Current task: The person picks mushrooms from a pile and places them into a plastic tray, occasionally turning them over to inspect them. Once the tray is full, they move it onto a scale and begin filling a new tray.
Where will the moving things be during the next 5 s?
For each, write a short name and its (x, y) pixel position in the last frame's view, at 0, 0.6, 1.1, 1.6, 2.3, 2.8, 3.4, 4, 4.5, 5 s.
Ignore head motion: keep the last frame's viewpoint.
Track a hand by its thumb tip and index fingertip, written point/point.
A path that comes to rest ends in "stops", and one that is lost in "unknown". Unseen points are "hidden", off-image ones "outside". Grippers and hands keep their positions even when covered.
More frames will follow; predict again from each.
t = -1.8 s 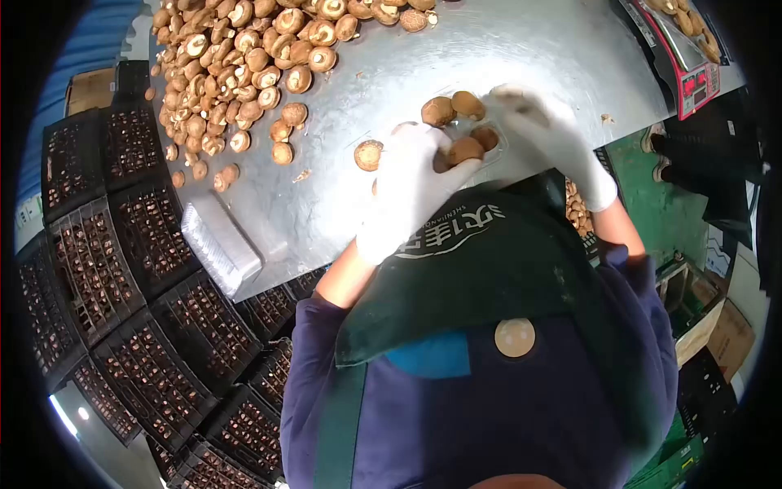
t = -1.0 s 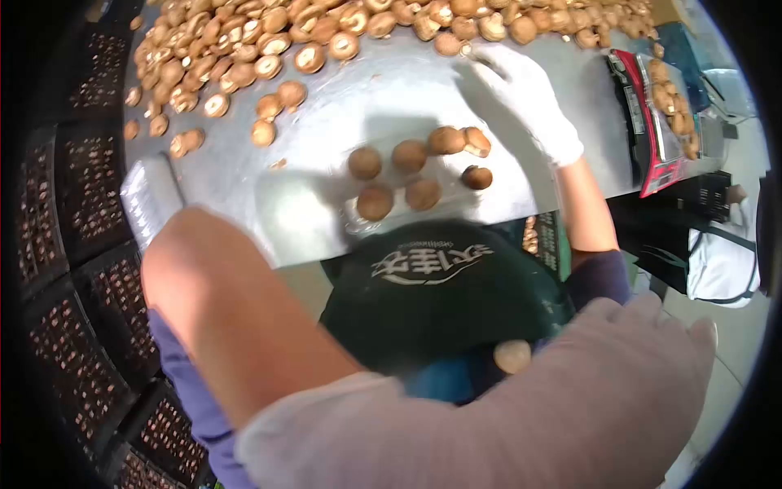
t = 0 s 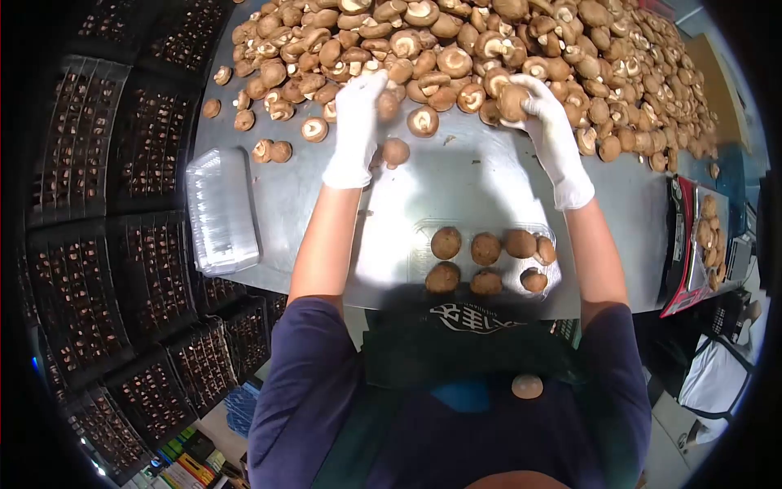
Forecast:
large brown mushroom: hidden hidden (577, 163) (510, 275) (541, 246) (445, 237) (454, 240) (427, 248) stops
brown mushroom: hidden hidden hidden hidden hidden hidden hidden (395, 155) (387, 156) (424, 260)
brown mushroom: hidden hidden hidden hidden hidden hidden hidden (422, 133) (419, 131) (509, 185)
left hand: (385, 78)/(390, 77) (389, 96)/(407, 92) (526, 308)/(546, 292) (466, 280)/(473, 246) (424, 255)/(428, 230) (425, 253)/(431, 225) (454, 253)/(457, 228) (409, 189)/(401, 162) (369, 158)/(396, 149) (423, 279)/(424, 250)
right hand: (518, 100)/(508, 83) (463, 74)/(451, 49) (600, 166)/(575, 138) (512, 298)/(519, 264) (540, 266)/(541, 228) (446, 247)/(452, 217) (518, 294)/(519, 272) (514, 287)/(531, 248) (440, 161)/(430, 130) (515, 205)/(510, 175)

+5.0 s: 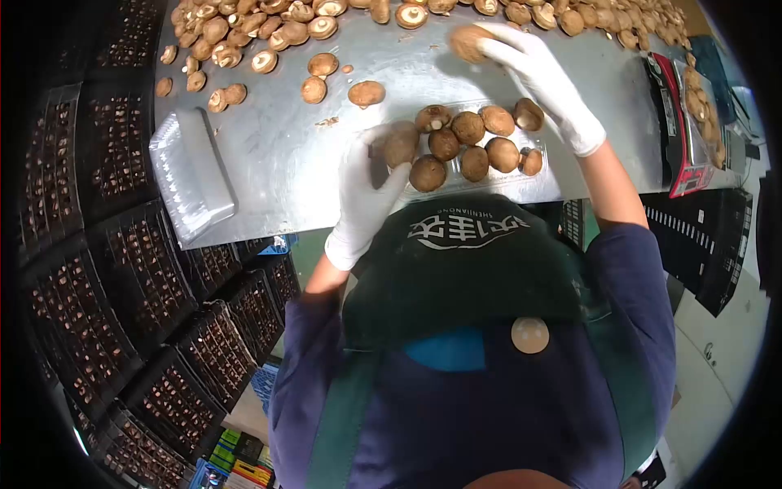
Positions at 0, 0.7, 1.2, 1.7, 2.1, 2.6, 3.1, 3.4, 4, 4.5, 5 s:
clear plastic tray: (470, 149) (470, 149) (470, 149) (470, 149) (470, 149) (470, 149) (470, 149) (470, 149) (472, 148) (608, 137) (628, 128)
brown mushroom: (474, 164) (474, 164) (474, 164) (474, 164) (474, 164) (474, 164) (474, 164) (474, 164) (481, 169) (608, 152) (624, 134)
large brown mushroom: (402, 137) (402, 137) (402, 137) (402, 137) (402, 137) (402, 137) (402, 137) (402, 137) (406, 132) (580, 84) (616, 76)
brown mushroom: (400, 144) hidden hidden (417, 148) (417, 148) (417, 148) (417, 148) (417, 148) (423, 146) (584, 100) (618, 88)
brown mushroom: (469, 43) (495, 144) (494, 151) (494, 151) (494, 151) (494, 151) (494, 151) (494, 151) (502, 151) (627, 156) (641, 142)
brown mushroom: hidden hidden hidden hidden (583, 24) (595, 37) (489, 83) (446, 121) (454, 118) (617, 108) (641, 104)
left hand: (402, 161)/(395, 127) (431, 142)/(428, 104) (446, 130)/(444, 112) (550, 154)/(551, 146) (540, 125)/(537, 126) (522, 110)/(532, 107) (381, 86)/(382, 66) (363, 145)/(361, 132) (400, 159)/(398, 137) (566, 91)/(570, 75) (607, 75)/(607, 63)
right hand: (481, 60)/(467, 33) (513, 155)/(521, 125) (544, 125)/(544, 110) (588, 236)/(581, 212) (598, 94)/(599, 81) (600, 42)/(589, 28) (497, 105)/(482, 66) (457, 136)/(436, 103) (547, 139)/(541, 129) (645, 183)/(646, 172) (647, 182)/(650, 174)

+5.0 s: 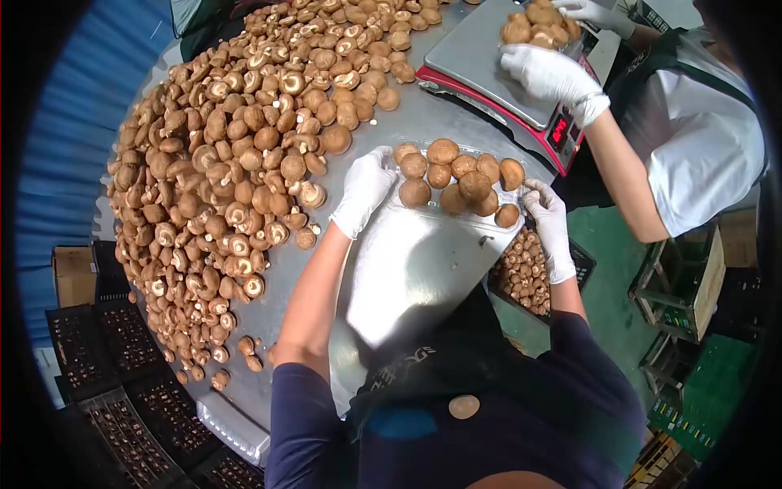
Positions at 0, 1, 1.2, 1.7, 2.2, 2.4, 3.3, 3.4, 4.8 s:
clear plastic tray: (458, 182) (516, 60) (512, 50) stops
clear plastic tray: hidden hidden hidden hidden hidden hidden (219, 441) (219, 441) (330, 352)
brown mushroom: (453, 199) (527, 71) (531, 60) (531, 60) hidden hidden hidden hidden hidden
large brown mushroom: (406, 154) (458, 51) (466, 44) (466, 44) hidden hidden hidden hidden hidden
brown mushroom: (414, 165) (475, 50) (484, 43) (484, 43) hidden hidden hidden hidden hidden
brown mushroom: (474, 186) (537, 50) (538, 39) (538, 39) hidden hidden hidden hidden hidden
brown mushroom: (442, 152) (493, 35) (496, 28) (496, 28) hidden hidden hidden hidden hidden
brown mushroom: hidden hidden hidden hidden hidden hidden (263, 355) (269, 347) (342, 252)
brown mushroom: hidden hidden hidden hidden hidden hidden (258, 330) (258, 328) (332, 230)
left hand: (391, 173)/(388, 154) (456, 62)/(453, 60) (447, 81)/(439, 68) (260, 333)/(252, 319) (265, 376)/(244, 376) (262, 365)/(245, 359) (270, 363)/(245, 360) (264, 370)/(239, 365) (289, 389)/(283, 379)
right hand: (524, 197)/(523, 183) (571, 54)/(563, 47) (595, 51)/(592, 38) (531, 255)/(532, 253) (486, 206)/(483, 203) (405, 239)/(397, 239) (253, 332)/(250, 342) (252, 326)/(247, 339) (330, 234)/(314, 233)

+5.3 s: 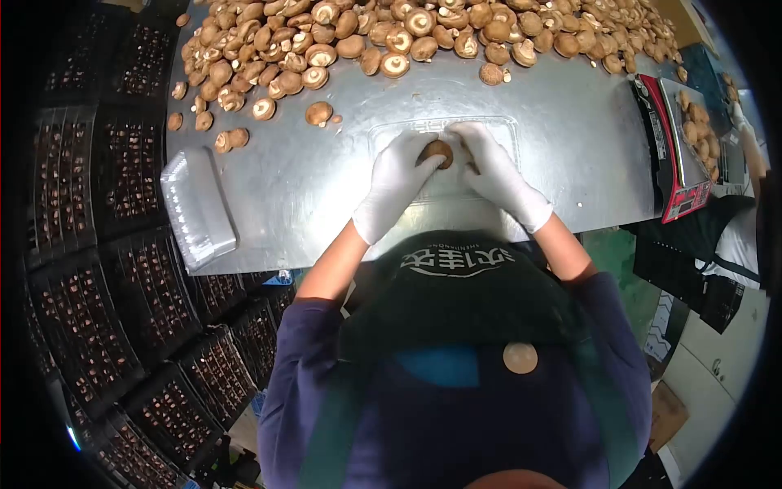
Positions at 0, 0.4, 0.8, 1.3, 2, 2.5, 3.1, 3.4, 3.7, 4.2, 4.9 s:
brown mushroom: (436, 155) (401, 141) stops
brown mushroom: (489, 122) (438, 143) (444, 151) stops
dark brown mushroom: hidden hidden hidden hidden (490, 50) (487, 128) (473, 130) stops
brown mushroom: hidden hidden (493, 71) (496, 78) (537, 90) (570, 124) (492, 35) hidden hidden hidden (478, 156)
brown mushroom: hidden hidden hidden hidden hidden hidden (401, 53) (400, 61) (413, 117) (419, 138) (419, 137)
brown mushroom: hidden hidden hidden hidden hidden hidden hidden (443, 38) (495, 78) (495, 145) (498, 140)
left hand: (438, 160)/(435, 131) (401, 156)/(398, 128) (400, 150)/(395, 120) (466, 49)/(472, 33) (480, 54)/(479, 46) (488, 128)/(490, 121) (404, 59)/(404, 43) (381, 58)/(394, 39) (415, 134)/(416, 96) (421, 148)/(420, 116) (380, 56)/(375, 50)
right hand: (459, 159)/(451, 130) (443, 151)/(442, 124) (469, 152)/(456, 136) (493, 85)/(501, 69) (557, 95)/(523, 88) (554, 130)/(554, 119) (496, 27)/(478, 23) (450, 54)/(449, 33) (497, 90)/(495, 72) (508, 153)/(514, 133) (433, 71)/(439, 46)

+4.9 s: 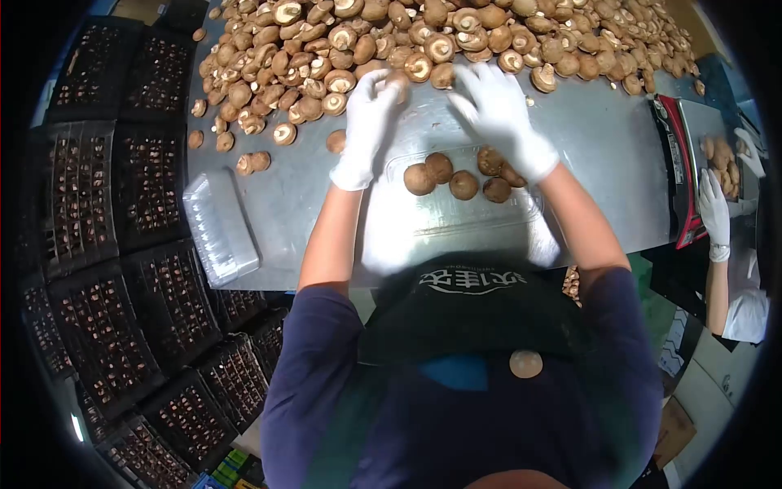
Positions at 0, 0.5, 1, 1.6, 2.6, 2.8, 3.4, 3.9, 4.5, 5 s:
brown mushroom: (393, 86) (411, 211) stops
brown mushroom: (444, 76) (448, 186) (448, 206) stops
brown mushroom: hidden (450, 82) (458, 85) (479, 167) (467, 166) stops
brown mushroom: hidden (480, 82) (488, 80) (561, 185) (518, 205) (518, 205) (518, 205) (517, 203) hidden hidden
brown mushroom: hidden hidden hidden hidden (514, 62) (515, 89) (487, 210) stops
brown mushroom: hidden hidden hidden hidden (558, 74) (562, 92) (519, 149) stops
left hand: (399, 86)/(394, 78) (416, 221)/(402, 192) (440, 105)/(438, 81) (475, 178)/(476, 141) (514, 65)/(513, 45) (508, 83)/(515, 68) (484, 226)/(492, 200) (442, 189)/(445, 171) (346, 145)/(338, 124) (312, 132)/(333, 118)
right hand: (453, 102)/(458, 76) (447, 208)/(446, 177) (486, 94)/(485, 63) (553, 195)/(554, 164) (547, 82)/(551, 64) (568, 92)/(559, 77) (525, 140)/(529, 135) (516, 218)/(531, 197) (535, 168)/(536, 146) (422, 75)/(422, 43)

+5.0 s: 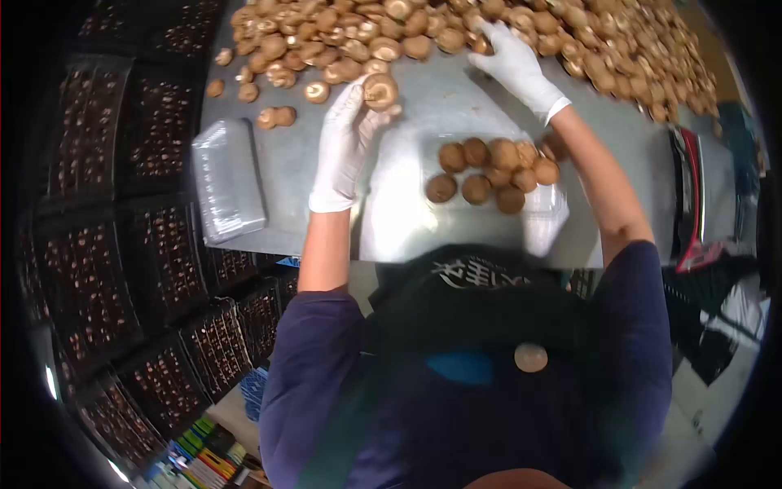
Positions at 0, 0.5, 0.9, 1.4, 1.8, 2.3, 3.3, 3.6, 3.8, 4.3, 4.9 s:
clear plastic tray: (491, 172) (491, 172) (494, 171) (633, 171) (709, 197) (721, 202) stops
clear plastic tray: hidden hidden hidden hidden hidden hidden (478, 190) (501, 185) stops
brown mushroom: (453, 156) (453, 156) (450, 154) (610, 135) (706, 163) (723, 178) hidden hidden hidden hidden hidden
dark brown mushroom: (524, 154) (524, 154) (521, 152) (660, 163) hidden hidden hidden hidden hidden hidden hidden
brown mushroom: (523, 180) (523, 180) (520, 177) (654, 186) hidden hidden hidden hidden hidden hidden hidden
brown mushroom: (475, 152) (473, 151) (472, 151) (630, 141) (713, 174) (729, 187) hidden hidden hidden hidden hidden
brown mushroom: (545, 171) (545, 171) (537, 166) (663, 184) hidden hidden hidden hidden hidden hidden hidden
brown mushroom: (441, 188) (438, 186) (435, 184) (581, 158) (687, 171) (713, 187) hidden hidden hidden hidden hidden
brown mushroom: (477, 188) (472, 187) (469, 186) (616, 175) (704, 192) (722, 204) hidden hidden hidden hidden hidden
brown mushroom: (502, 154) (502, 154) (499, 150) (650, 153) (722, 186) (736, 200) hidden hidden hidden hidden hidden
brown mushroom: (510, 199) (510, 199) (505, 197) (639, 201) (712, 215) (728, 224) hidden hidden hidden hidden hidden
brown mushroom: (553, 147) (553, 147) (554, 146) (689, 174) (736, 209) (747, 219) hidden hidden hidden hidden hidden
oval brown mushroom: (380, 92) (453, 142) (494, 175) (639, 177) (717, 197) (732, 209) hidden hidden hidden hidden hidden
brown mushroom: (481, 44) (551, 206) (548, 202) (674, 222) (726, 236) (735, 241) hidden hidden hidden hidden hidden
brown mushroom: hidden hidden hidden hidden hidden hidden hidden (627, 86) (627, 86) (627, 86) (603, 106)
brown mushroom: hidden hidden hidden hidden hidden hidden hidden (602, 118) (602, 140) (602, 140) (594, 153)
left hand: (360, 89)/(382, 80) (500, 199)/(515, 176) (419, 170)/(418, 160) (584, 140)/(581, 127) (701, 163)/(699, 160) (254, 132)/(244, 119) (442, 230)/(454, 219) (533, 110)/(545, 87) (555, 112)/(568, 96) (610, 215)/(612, 204) (548, 95)/(550, 83)
right hand: (472, 59)/(477, 29) (542, 221)/(567, 199) (561, 187)/(561, 177) (673, 207)/(674, 198) (724, 226)/(724, 222) (662, 239)/(662, 229) (650, 85)/(664, 85) (624, 61)/(636, 59) (623, 63)/(636, 60) (638, 154)/(643, 140) (598, 154)/(614, 135)

